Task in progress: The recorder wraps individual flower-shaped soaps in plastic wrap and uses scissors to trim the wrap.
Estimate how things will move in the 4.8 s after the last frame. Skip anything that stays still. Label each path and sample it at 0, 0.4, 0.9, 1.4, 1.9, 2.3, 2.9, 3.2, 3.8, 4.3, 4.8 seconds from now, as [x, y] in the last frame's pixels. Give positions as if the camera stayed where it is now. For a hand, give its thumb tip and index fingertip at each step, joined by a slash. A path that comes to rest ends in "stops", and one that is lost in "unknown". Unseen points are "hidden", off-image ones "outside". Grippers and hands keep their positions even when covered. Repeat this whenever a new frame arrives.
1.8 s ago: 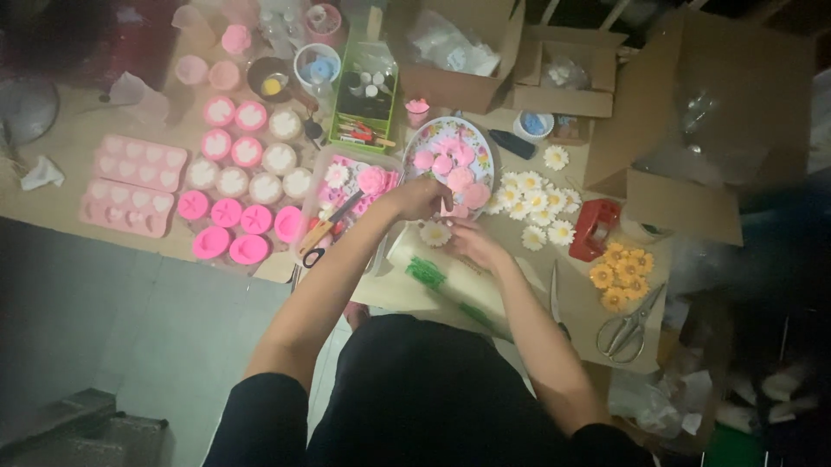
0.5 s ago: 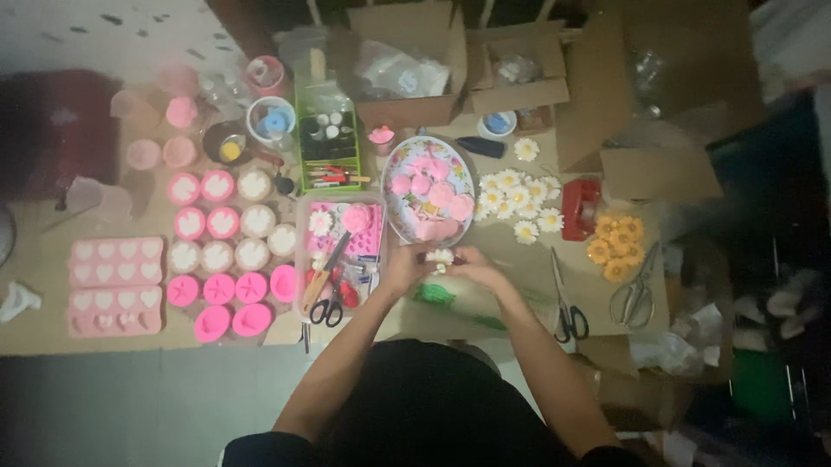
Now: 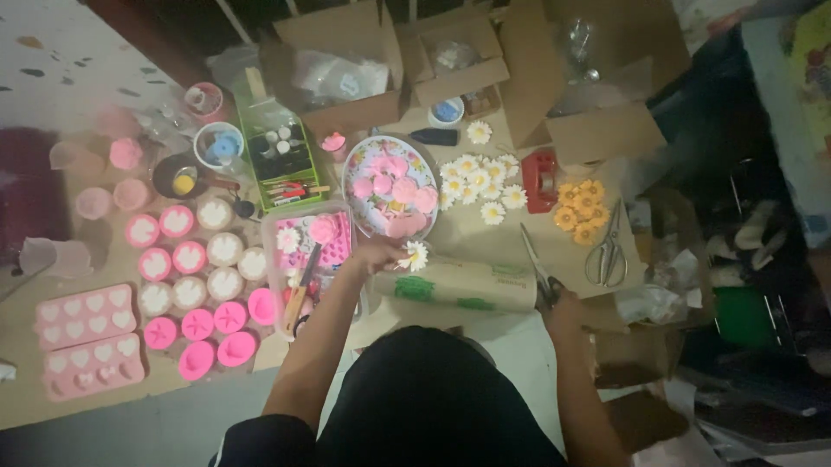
black-handled scissors: [544, 279] [560, 330] [454, 324] [475, 306] [473, 296] [434, 293] [573, 277] [569, 272] [663, 286] stops
white daisy soap: [414, 256] [415, 251] [418, 251] [415, 249] [417, 248] [420, 239] [509, 155] [561, 159] [592, 184] [639, 236] [649, 268]
left hand: [411, 253]/[409, 249] [412, 250]/[413, 249] [413, 249]/[418, 248] [411, 247]/[415, 242] [412, 245]/[413, 237] [415, 236]/[415, 226] [492, 157]/[489, 144] [546, 157]/[542, 147] [587, 179]/[595, 173] [632, 225]/[619, 199] [633, 250]/[664, 269]
right hand: [538, 295]/[551, 280] [554, 343]/[550, 341] [473, 318]/[448, 330] [485, 324]/[502, 292] [487, 314]/[496, 287] [445, 311]/[451, 290] [557, 283]/[576, 276] [566, 253]/[567, 247] [616, 207]/[622, 205] [647, 216]/[650, 209] [663, 248]/[677, 235]

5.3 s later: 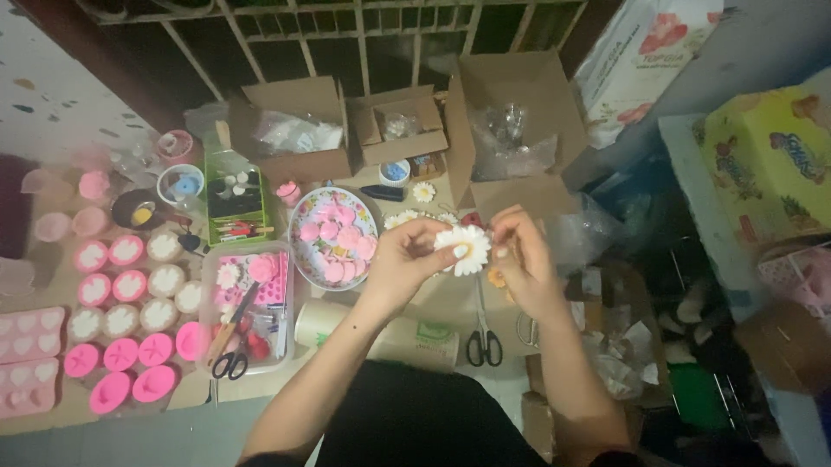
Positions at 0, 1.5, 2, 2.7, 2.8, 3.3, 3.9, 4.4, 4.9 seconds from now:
white daisy soap: [462, 249] [465, 261] [471, 256] [471, 248] [469, 249] [468, 259] [462, 275] [417, 281] [412, 226]
left hand: [456, 253]/[455, 237] [466, 275]/[464, 210] [473, 277]/[483, 210] [467, 258]/[447, 201] [466, 258]/[448, 202] [465, 269]/[458, 217] [457, 279]/[481, 240] [417, 285]/[421, 268] [402, 240]/[389, 237]
right hand: [496, 248]/[498, 236] [464, 253]/[453, 256] [483, 270]/[485, 251] [484, 261]/[506, 232] [482, 263]/[497, 239] [498, 227]/[507, 224] [463, 262]/[447, 255] [428, 306]/[417, 306] [421, 231]/[419, 226]

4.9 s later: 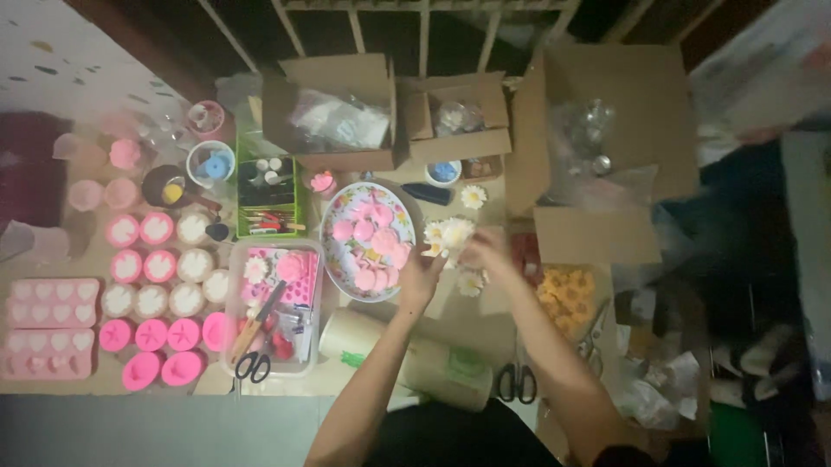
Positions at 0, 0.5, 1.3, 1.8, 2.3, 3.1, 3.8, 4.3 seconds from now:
white daisy soap: [456, 235] [466, 204] [464, 215] stops
left hand: [444, 259]/[430, 250] [330, 334]/[329, 323] [334, 341]/[320, 326] [336, 361]/[325, 349] [334, 360]/[322, 350] [440, 345]/[440, 341] [416, 380]/[434, 317] [435, 388]/[451, 334]
right hand: [465, 243]/[463, 233] [485, 204]/[487, 199] [482, 355]/[476, 340] [482, 354]/[495, 313] [450, 344]/[447, 341] [462, 336]/[458, 331] [482, 346]/[478, 341] [472, 372]/[461, 367]

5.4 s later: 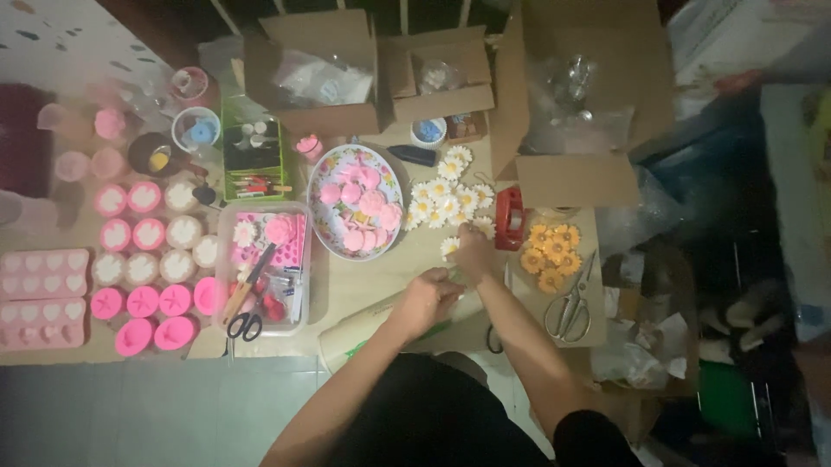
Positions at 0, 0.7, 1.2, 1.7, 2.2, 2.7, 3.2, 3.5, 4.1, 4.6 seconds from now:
black-handled scissors: [500, 327] [500, 327] [500, 327] [500, 327] [500, 327] [500, 327] [512, 332] [530, 352] [509, 329] [476, 332]
white daisy soap: [451, 248] [445, 267] [441, 279] [434, 287] [434, 289] [433, 290] [435, 290] [437, 293] [431, 287] [426, 276]
left hand: [451, 301]/[460, 292] [445, 279]/[452, 276] [444, 269]/[447, 263] [432, 260]/[435, 256] [418, 263]/[422, 258] [433, 287]/[432, 276] [435, 285]/[436, 277] [437, 291]/[438, 281] [429, 285]/[432, 274] [425, 271]/[424, 259]
right hand: [446, 255]/[459, 234] [452, 265]/[444, 251] [456, 268]/[436, 267] [439, 295]/[448, 256] [436, 297]/[431, 281] [468, 289]/[473, 273] [507, 344]/[512, 346] [533, 367]/[547, 344] [528, 346]/[534, 310] [489, 356]/[498, 333]

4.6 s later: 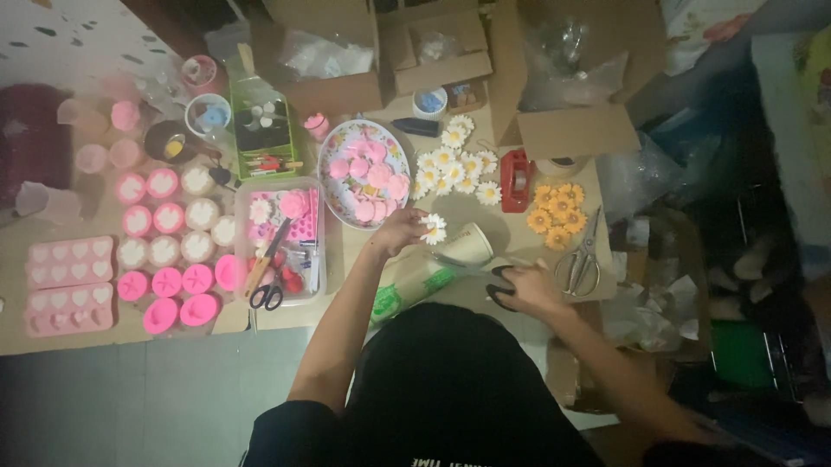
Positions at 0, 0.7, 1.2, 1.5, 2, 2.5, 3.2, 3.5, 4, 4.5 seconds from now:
black-handled scissors: [484, 275] [492, 278] [519, 274] stops
white daisy soap: [432, 228] [433, 184] [483, 165] [494, 178] [508, 206] [521, 237] [512, 250] [497, 244] [499, 222] [496, 225]
left hand: [432, 226]/[430, 216] [428, 186]/[430, 177] [470, 166]/[477, 157] [481, 174]/[488, 163] [497, 199]/[512, 192] [510, 232]/[521, 225] [504, 232]/[525, 226] [482, 219]/[504, 239] [493, 223]/[497, 208] [487, 226]/[492, 210]
right hand: [498, 300]/[506, 280] [493, 292]/[497, 281] [518, 277]/[524, 279] [533, 217]/[517, 198] [525, 221]/[527, 217] [528, 226]/[538, 213] [526, 238]/[533, 220] [531, 238]/[525, 218] [544, 228]/[539, 221] [546, 222]/[555, 230]

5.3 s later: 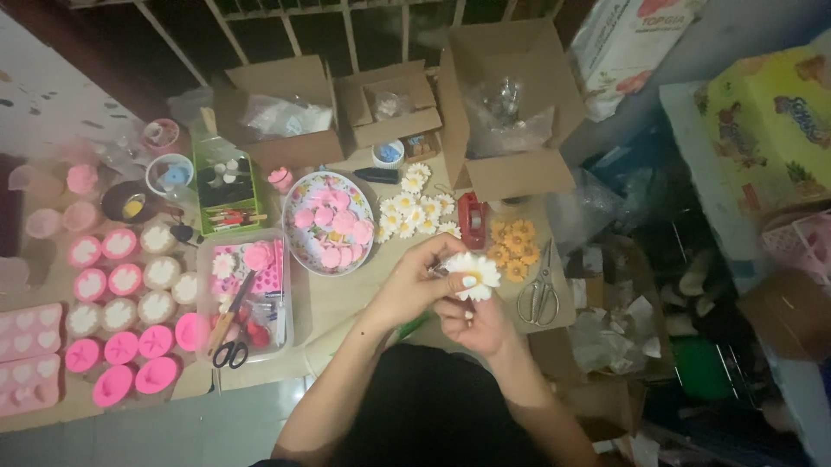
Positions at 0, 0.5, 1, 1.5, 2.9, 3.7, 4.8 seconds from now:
roll of plastic wrap: [400, 327] [400, 327] [400, 327] [400, 327] [400, 327] [362, 276] [360, 300]
white daisy soap: [471, 276] [465, 263] [461, 264] [472, 275] [408, 258] [418, 162] [424, 184]
left hand: [466, 280]/[467, 261] [467, 279]/[463, 229] [469, 275]/[446, 219] [468, 287]/[465, 220] [421, 272]/[409, 263] [302, 357]/[296, 358] [382, 303]/[381, 296]
right hand: [463, 271]/[455, 279] [480, 276]/[479, 260] [475, 263]/[480, 238] [496, 238]/[500, 235] [412, 285]/[410, 256] [424, 188]/[434, 190] [454, 295]/[451, 292]

